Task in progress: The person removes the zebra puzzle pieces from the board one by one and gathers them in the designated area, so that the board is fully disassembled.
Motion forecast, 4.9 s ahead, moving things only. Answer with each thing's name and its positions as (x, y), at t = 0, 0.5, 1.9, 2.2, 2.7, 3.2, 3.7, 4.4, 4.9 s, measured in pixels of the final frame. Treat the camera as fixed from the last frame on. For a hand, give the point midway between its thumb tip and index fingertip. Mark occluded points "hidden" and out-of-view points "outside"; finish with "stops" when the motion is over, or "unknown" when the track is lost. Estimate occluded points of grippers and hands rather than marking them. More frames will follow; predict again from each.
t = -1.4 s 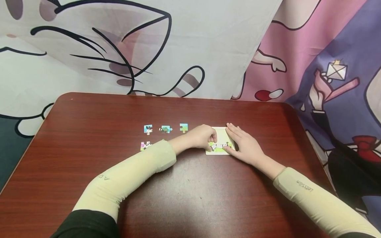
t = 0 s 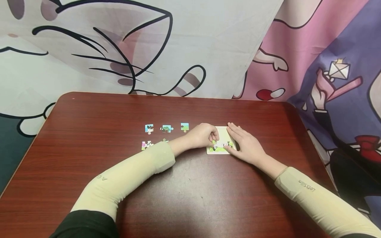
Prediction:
green corner puzzle piece with black patch: (213, 148) (213, 147) (170, 157) (157, 160) (148, 166) stops
left hand: (215, 144) (215, 142) (169, 152) (157, 155) (148, 161) (148, 160) (151, 158) (173, 149) (198, 138)

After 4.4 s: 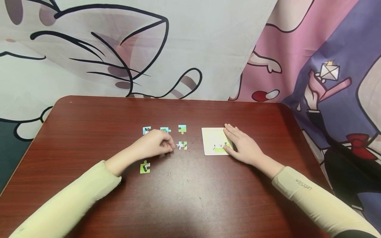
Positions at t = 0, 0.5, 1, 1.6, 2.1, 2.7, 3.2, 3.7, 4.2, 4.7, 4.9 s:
green edge puzzle piece with zebra legs: (219, 149) (219, 149) (219, 149) (219, 149) (219, 149) (221, 149) (221, 148) (221, 148) (218, 148) (209, 147) (200, 147)
left hand: (171, 150) (195, 139) (209, 139) (216, 145) (217, 150) (217, 150) (217, 149) (216, 146) (216, 143) (204, 143) (196, 144)

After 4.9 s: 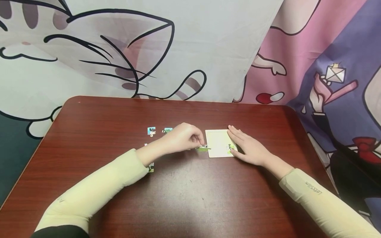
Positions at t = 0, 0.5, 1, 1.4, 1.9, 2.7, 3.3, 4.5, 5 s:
green edge puzzle piece with zebra legs: (203, 148) (183, 154) (173, 161) (169, 166) stops
left hand: (200, 145) (178, 151) (168, 157) (165, 161) (166, 161) (171, 157) (193, 143) (224, 142) (227, 144)

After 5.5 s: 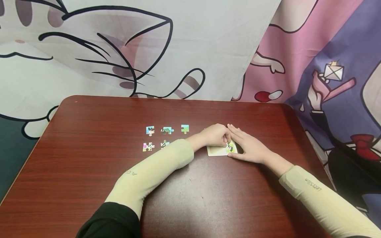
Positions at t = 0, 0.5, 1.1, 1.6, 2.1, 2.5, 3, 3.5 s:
green corner puzzle piece with black and white pattern: (231, 148) (230, 147) (229, 148) (218, 150) (203, 155) (191, 162) (187, 165) (187, 165)
left hand: (227, 144) (228, 142) (230, 142) (219, 145) (203, 149) (191, 156) (186, 159) (184, 157)

